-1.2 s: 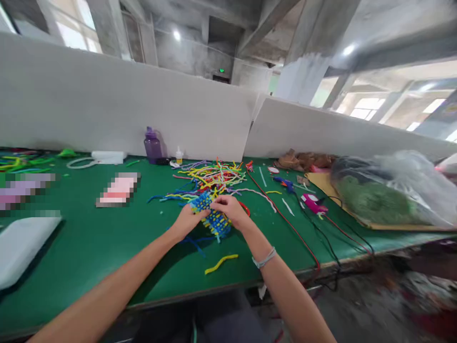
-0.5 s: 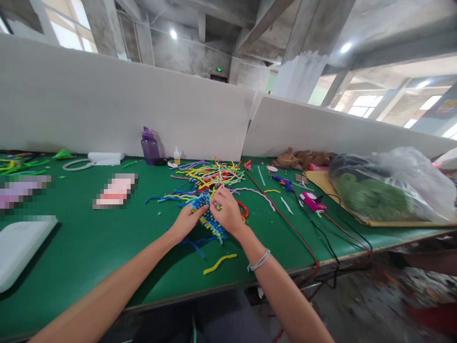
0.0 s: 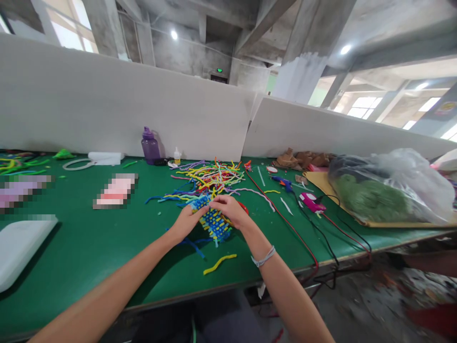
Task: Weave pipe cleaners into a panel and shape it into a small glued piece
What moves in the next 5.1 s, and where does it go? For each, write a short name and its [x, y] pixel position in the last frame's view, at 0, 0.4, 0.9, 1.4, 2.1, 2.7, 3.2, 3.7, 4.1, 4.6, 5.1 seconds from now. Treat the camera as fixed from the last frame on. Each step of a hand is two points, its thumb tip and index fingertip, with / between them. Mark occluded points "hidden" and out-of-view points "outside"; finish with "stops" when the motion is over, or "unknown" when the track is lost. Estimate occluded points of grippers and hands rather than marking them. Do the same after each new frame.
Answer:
blue and yellow woven pipe cleaner panel: [214, 220] [213, 220] [213, 221] [212, 221] [213, 225] [211, 230] [206, 233] [203, 231] [202, 232] [201, 235] [202, 229]

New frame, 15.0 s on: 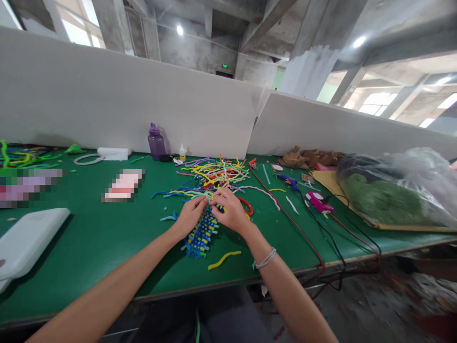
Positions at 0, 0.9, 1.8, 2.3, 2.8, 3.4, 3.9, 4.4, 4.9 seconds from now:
blue and yellow woven pipe cleaner panel: [202, 230] [202, 230] [216, 196] [219, 199] [217, 204] [218, 207] [220, 209] [226, 209] [226, 209]
left hand: [209, 199]/[208, 208] [210, 200]/[210, 205] [193, 184]/[200, 187] [211, 200]/[208, 205] [214, 206]/[212, 210] [215, 207]/[216, 209] [212, 201]/[212, 203] stops
right hand: [214, 206]/[211, 207] [211, 205]/[212, 207] [236, 184]/[236, 186] [237, 186]/[238, 184] [220, 203]/[208, 196] [214, 201]/[211, 200] stops

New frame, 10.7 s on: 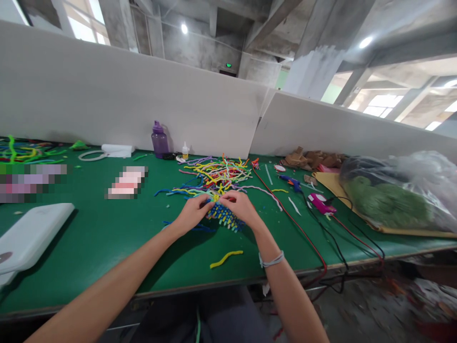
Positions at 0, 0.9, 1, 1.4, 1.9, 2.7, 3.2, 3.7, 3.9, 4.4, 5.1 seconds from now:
left hand: [214, 203]/[208, 209] [216, 207]/[209, 213] [216, 207]/[209, 212] [216, 204]/[207, 209] [212, 201]/[204, 207] [215, 203]/[207, 208] [211, 197]/[208, 200] [214, 200]/[211, 201] [214, 201]/[211, 200] [215, 202]/[211, 202] [212, 199]/[209, 198]
right hand: [221, 200]/[219, 202] [219, 209]/[219, 210] [219, 208]/[219, 209] [220, 206]/[220, 209] [220, 203]/[220, 205] [219, 205]/[219, 207] [224, 199]/[223, 203] [221, 202]/[219, 203] [221, 198]/[221, 204] [217, 205]/[219, 207] [223, 201]/[223, 202]

